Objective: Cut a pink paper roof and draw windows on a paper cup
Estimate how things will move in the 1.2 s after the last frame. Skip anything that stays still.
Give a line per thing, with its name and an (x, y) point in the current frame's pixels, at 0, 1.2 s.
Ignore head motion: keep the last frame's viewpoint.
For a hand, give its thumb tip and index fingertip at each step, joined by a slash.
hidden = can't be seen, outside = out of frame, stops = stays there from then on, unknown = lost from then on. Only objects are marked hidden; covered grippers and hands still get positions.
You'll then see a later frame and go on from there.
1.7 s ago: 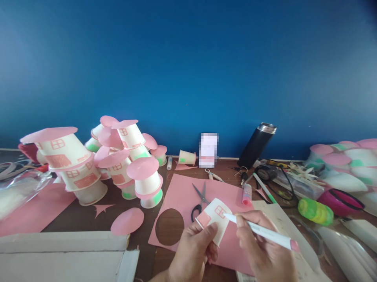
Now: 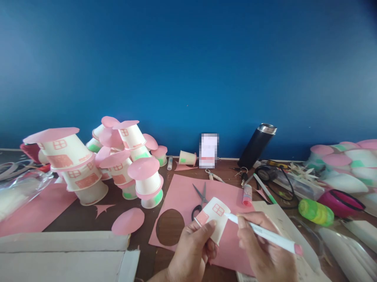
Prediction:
white paper cup with pink drawings: (213, 219) (224, 222)
white marker with pink end: (265, 233) (252, 213)
left hand: (214, 219)/(210, 241) (209, 213)/(225, 226)
right hand: (242, 222)/(240, 223) (247, 203)/(233, 194)

